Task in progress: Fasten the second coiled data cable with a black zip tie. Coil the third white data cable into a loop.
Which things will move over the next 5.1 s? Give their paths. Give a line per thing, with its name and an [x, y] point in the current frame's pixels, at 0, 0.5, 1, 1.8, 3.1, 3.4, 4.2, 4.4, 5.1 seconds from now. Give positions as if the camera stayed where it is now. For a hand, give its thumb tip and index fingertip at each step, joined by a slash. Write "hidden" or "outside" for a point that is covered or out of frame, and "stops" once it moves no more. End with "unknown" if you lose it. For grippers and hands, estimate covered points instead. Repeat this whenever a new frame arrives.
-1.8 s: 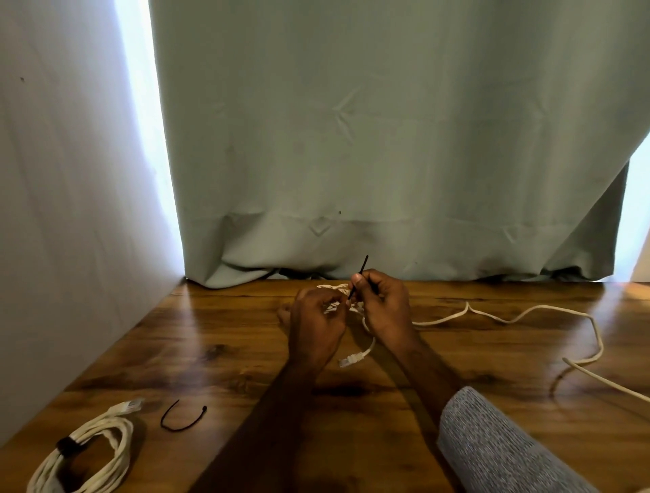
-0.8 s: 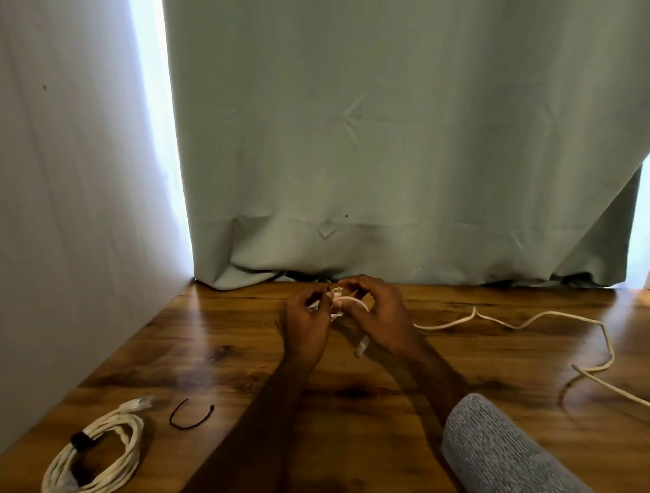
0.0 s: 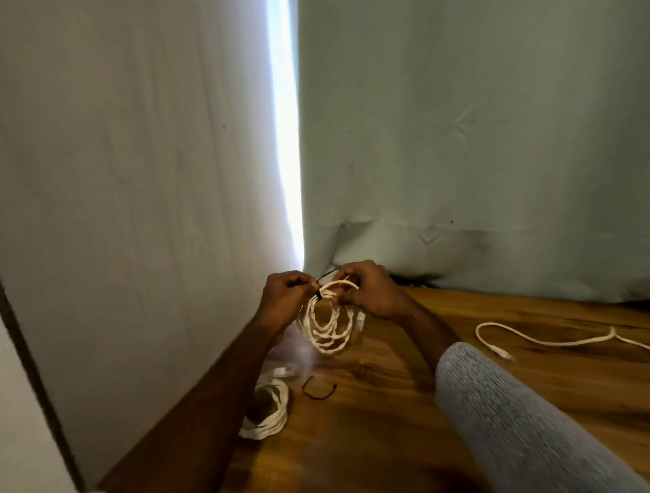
coiled white data cable: [329, 319] [276, 346] [276, 354] stops
black zip tie: [320, 283] [262, 329] [272, 330] stops
long white data cable: [569, 343] [569, 343] [569, 343] outside outside outside [543, 346] [538, 342] [507, 316]
left hand: [312, 291]/[319, 289] [256, 305]/[252, 303] [283, 304]/[280, 308] [497, 349]/[498, 353] [469, 280]/[494, 282] [447, 278]/[451, 275] [489, 308]/[484, 330] [481, 303]/[469, 325] [459, 288]/[495, 298]
right hand: [333, 303]/[332, 287] [276, 324]/[274, 317] [300, 292]/[298, 299] [535, 347]/[529, 351] [479, 331]/[481, 320] [471, 365]/[478, 356] [489, 309]/[486, 326] [491, 305]/[488, 318] [487, 324]/[482, 304]

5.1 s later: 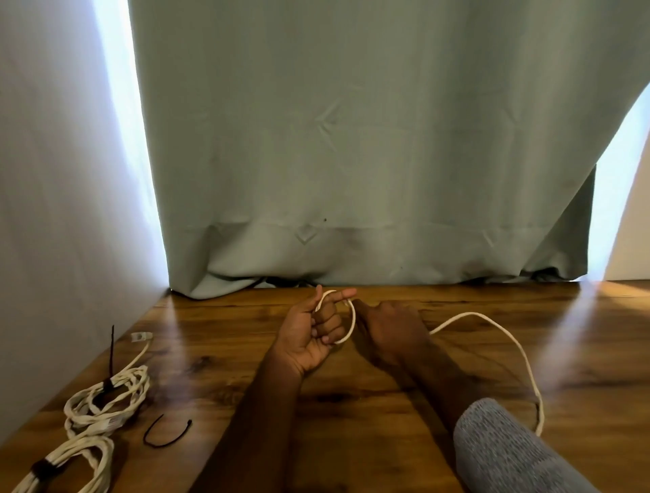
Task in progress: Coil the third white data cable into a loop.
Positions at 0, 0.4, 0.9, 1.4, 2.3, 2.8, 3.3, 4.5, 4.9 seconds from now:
long white data cable: [343, 317] [311, 314] [334, 327] [355, 355] [331, 304] [301, 303] [323, 319] [333, 319] [332, 322]
left hand: [326, 287]/[358, 293] [303, 284]/[315, 275] [342, 307]/[348, 298] [363, 316]/[353, 345] [316, 283]/[337, 280] [298, 281]/[301, 278] [331, 311]/[336, 311] [314, 288]/[322, 308] [316, 289]/[325, 308]
right hand: [354, 319]/[350, 300] [348, 341]/[361, 331] [342, 337]/[352, 327] [354, 320]/[351, 323] [356, 338]/[351, 313] unknown

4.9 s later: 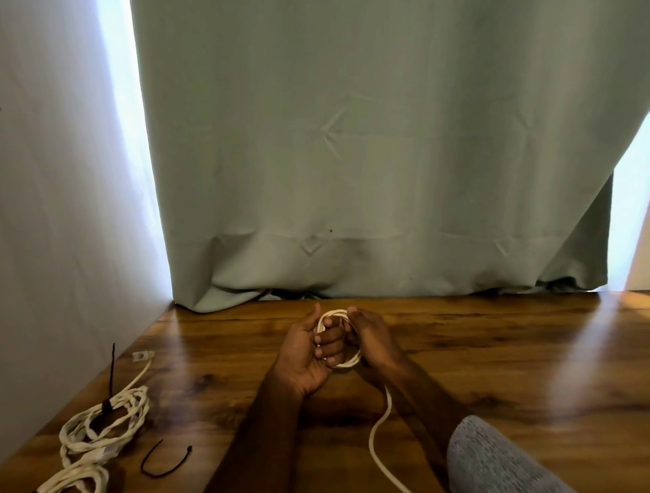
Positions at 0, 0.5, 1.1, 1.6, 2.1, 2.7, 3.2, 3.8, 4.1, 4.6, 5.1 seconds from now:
long white data cable: [339, 338] [335, 324] [324, 331] [349, 341] [351, 343] [343, 330] [314, 314] [327, 322] [349, 339] [358, 359] [348, 341]
left hand: [322, 304]/[332, 324] [317, 297]/[349, 303] [322, 305]/[329, 311] [350, 327]/[352, 343] [343, 309]/[348, 335] [324, 297]/[341, 315] [303, 291]/[316, 283] [330, 307]/[340, 300] [353, 319]/[357, 342] [356, 324]/[362, 343] [333, 305]/[339, 327]
right hand: [349, 307]/[340, 332] [354, 306]/[339, 320] [347, 375]/[338, 350] [373, 341]/[368, 333] [361, 312]/[350, 319] [352, 301]/[337, 314] [336, 363]/[319, 345] [349, 343]/[343, 347] [348, 348]/[356, 339] [352, 333]/[350, 328] [346, 313]/[344, 339]

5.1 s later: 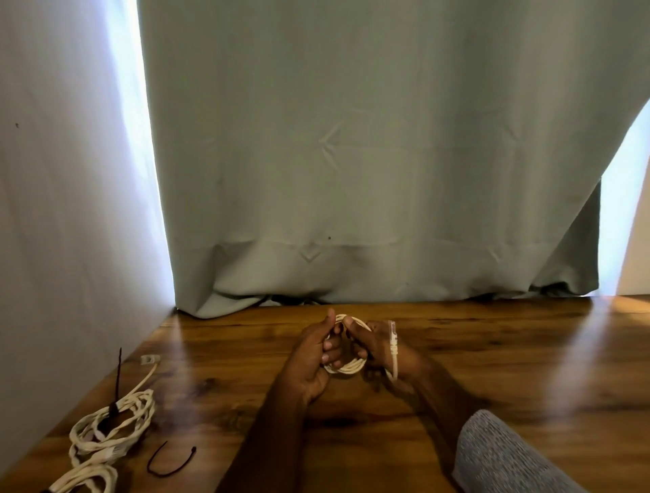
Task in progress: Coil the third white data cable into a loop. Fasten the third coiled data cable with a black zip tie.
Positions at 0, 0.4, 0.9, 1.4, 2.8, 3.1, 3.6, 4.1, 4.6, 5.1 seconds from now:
long white data cable: [346, 345] [342, 331] [333, 339] [337, 332] [339, 320] [358, 338] [348, 349] [318, 350] [159, 381] [182, 371]
left hand: [332, 310]/[338, 332] [325, 298]/[332, 323] [314, 308]/[318, 328] [322, 310]/[335, 316] [337, 311]/[358, 317] [346, 309]/[368, 338] [336, 308]/[352, 336] [318, 326]/[327, 344] [152, 341]/[155, 368] [170, 331]/[175, 353]
right hand: [344, 318]/[343, 343] [349, 295]/[343, 323] [365, 314]/[355, 307] [350, 335]/[339, 327] [340, 336]/[337, 339] [347, 333]/[342, 321] [348, 311]/[345, 323] [333, 308]/[330, 324] [211, 356]/[198, 367] [185, 452]/[181, 455]

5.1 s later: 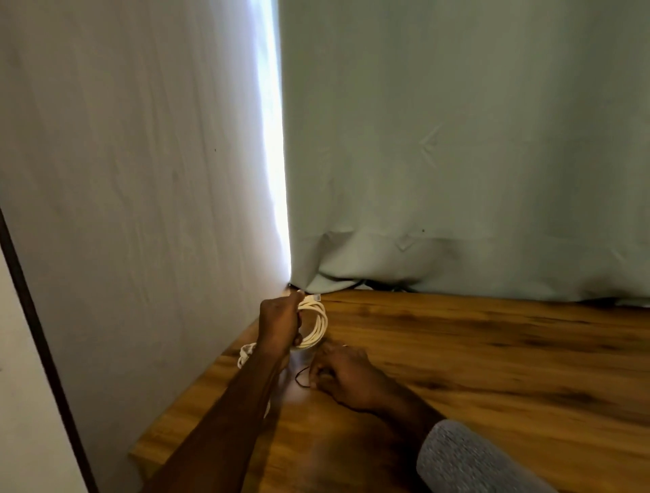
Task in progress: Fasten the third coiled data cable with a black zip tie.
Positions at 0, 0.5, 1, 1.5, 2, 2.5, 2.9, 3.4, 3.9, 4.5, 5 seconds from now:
long white data cable: [310, 322] [385, 333] [394, 325] [395, 323] [403, 321] [401, 318] [411, 326] [417, 331] [419, 336] [430, 342] [431, 341]
black zip tie: [303, 379] [410, 327] [408, 328] [399, 319] [398, 308] [396, 297] [406, 300] [408, 307] [412, 308] [424, 305] [424, 305]
left hand: [302, 292]/[305, 308] [369, 310]/[385, 320] [375, 305]/[385, 308] [378, 301]/[384, 303] [394, 299]/[400, 299] [386, 299]/[392, 301] [397, 307]/[407, 313] [400, 307]/[412, 314] [406, 308]/[416, 312] [422, 309]/[424, 315] [424, 307]/[428, 312]
right hand: [312, 379]/[309, 380] [417, 325]/[413, 330] [409, 326]/[403, 325] [403, 329]/[390, 320] [411, 326]/[406, 318] [408, 316]/[403, 308] [408, 308]/[407, 291] [410, 308]/[407, 304] [416, 308]/[412, 310] [426, 306]/[424, 307] [428, 304]/[426, 301]

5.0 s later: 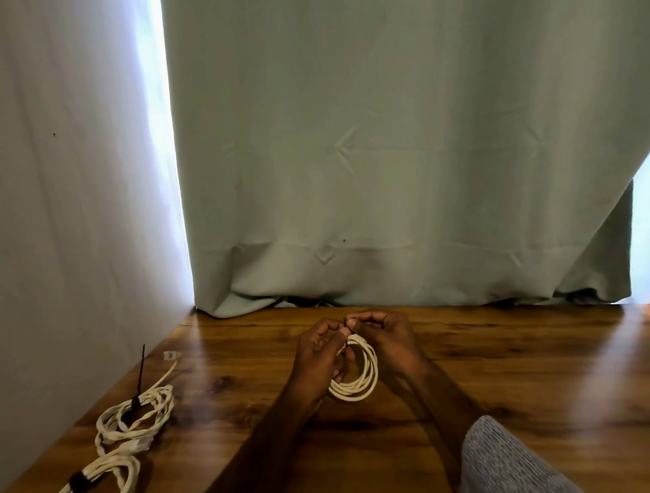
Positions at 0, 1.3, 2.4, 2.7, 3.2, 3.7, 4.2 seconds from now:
long white data cable: [353, 368] [351, 375] [350, 378] [349, 380] [344, 384] [346, 383] [350, 380]
black zip tie: [345, 326] [347, 336] [348, 339] [347, 340] [344, 346] stops
left hand: [345, 330]/[350, 334] [345, 333]/[352, 341] [345, 336]/[352, 344] [345, 338]/[352, 346] [342, 343]/[348, 353] [345, 342]/[347, 355] [345, 338]/[349, 348]
right hand: [349, 325]/[347, 322] [349, 330]/[348, 325] [350, 335]/[349, 330] [350, 337]/[350, 332] [349, 338]/[344, 330] [348, 335]/[342, 335] [347, 329]/[347, 336]

